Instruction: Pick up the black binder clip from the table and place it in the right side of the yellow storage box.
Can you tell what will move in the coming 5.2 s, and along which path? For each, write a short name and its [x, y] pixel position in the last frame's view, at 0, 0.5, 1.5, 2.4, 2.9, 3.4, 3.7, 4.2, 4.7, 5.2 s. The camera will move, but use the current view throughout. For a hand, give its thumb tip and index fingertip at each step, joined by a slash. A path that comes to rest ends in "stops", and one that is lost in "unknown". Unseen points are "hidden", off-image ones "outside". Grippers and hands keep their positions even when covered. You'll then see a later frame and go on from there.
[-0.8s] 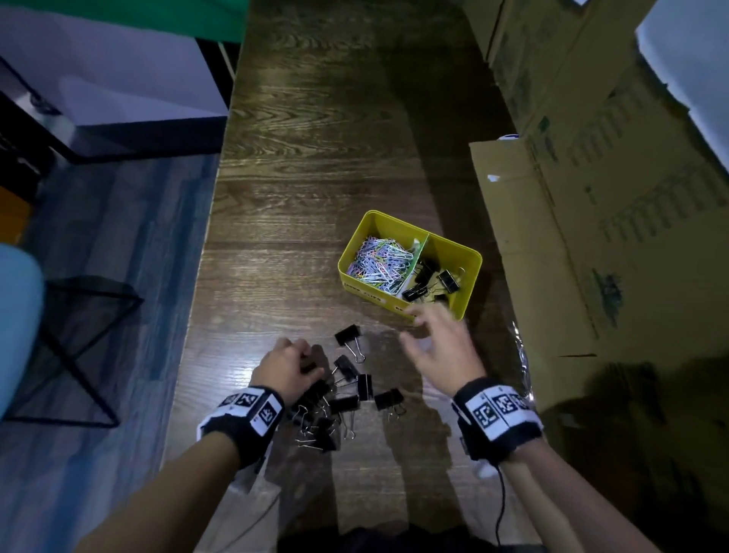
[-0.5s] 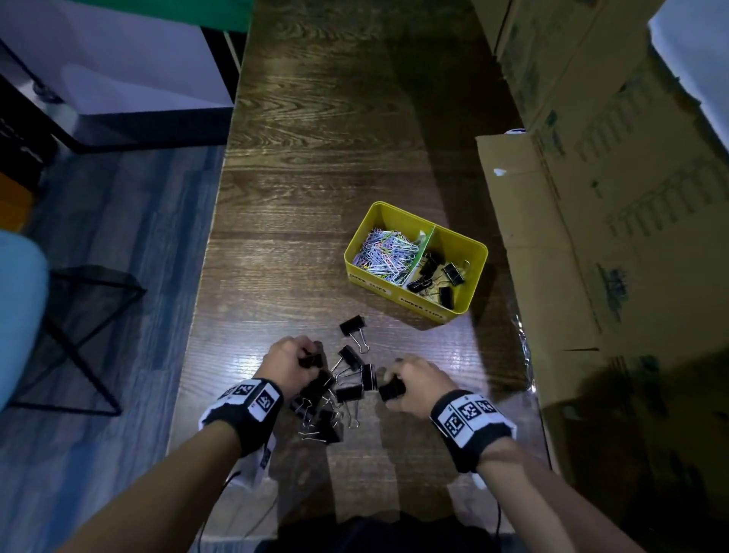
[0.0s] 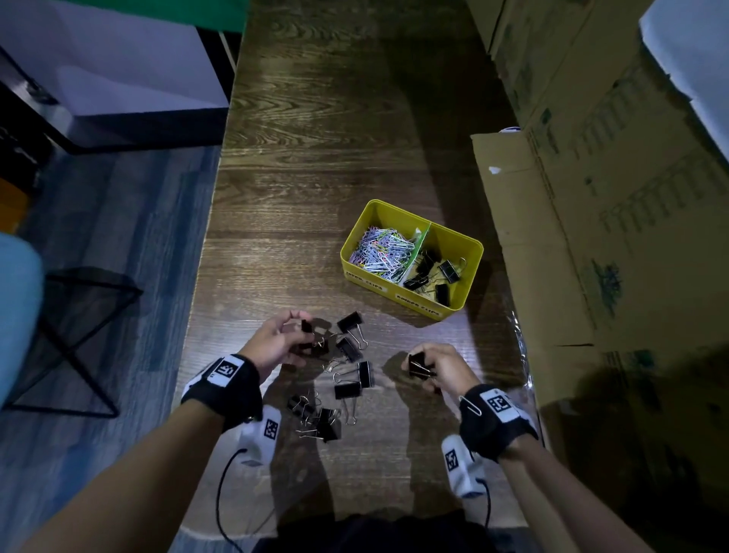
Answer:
black binder clip: [419, 365] [384, 355] [490, 277] hidden hidden hidden hidden hidden hidden hidden
black binder clip: [364, 374] [366, 376] [465, 295] hidden hidden hidden hidden hidden hidden hidden
black binder clip: [308, 328] [314, 330] [411, 247] hidden hidden hidden hidden hidden hidden hidden
black binder clip: [318, 345] [342, 325] [397, 278] hidden hidden hidden hidden hidden hidden hidden
black binder clip: [350, 323] [350, 323] [350, 323] [350, 323] [352, 322] [303, 322] [311, 317] [327, 307] [344, 296] hidden
black binder clip: [349, 349] [349, 349] [349, 349] [349, 349] [359, 348] [351, 344] [361, 335] hidden hidden hidden
black binder clip: [347, 390] [347, 390] [347, 390] [347, 390] [347, 390] [347, 390] [347, 390] [355, 399] [420, 345] [503, 294]
black binder clip: [301, 406] [301, 406] [301, 406] [301, 406] [301, 406] [301, 406] [301, 406] [287, 402] [332, 314] [462, 267]
left hand: [311, 338]/[314, 322] [331, 343]/[314, 336] [419, 268]/[424, 257] [391, 231]/[399, 244] [359, 330]/[362, 308] [305, 312]/[311, 305] [280, 367]/[294, 363] [291, 420]/[294, 401] [353, 301]/[356, 295] [459, 277]/[468, 260]
right hand: [425, 359]/[409, 362] [363, 368]/[369, 346] [459, 290]/[466, 262] [462, 245]/[451, 244] [347, 359]/[364, 338] [355, 354]/[356, 344] [360, 344]/[351, 333] [352, 423]/[352, 390] [408, 328]/[403, 318] [499, 270]/[480, 265]

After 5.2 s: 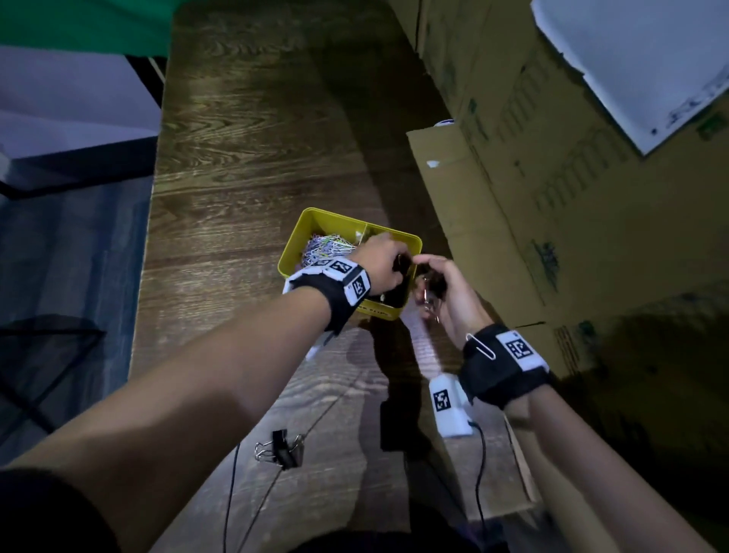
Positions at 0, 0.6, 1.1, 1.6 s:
black binder clip: [434, 286] [366, 254] hidden hidden
black binder clip: [279, 441] [279, 441] [283, 436] [315, 410]
black binder clip: [285, 457] [285, 457] [275, 453] [263, 421]
left hand: [399, 274]/[407, 256] [314, 310]/[324, 310] [269, 464]/[286, 427] [275, 429]/[270, 416]
right hand: [431, 262]/[411, 259] [349, 267]/[361, 240] [278, 469]/[283, 417] [307, 421]/[300, 421]

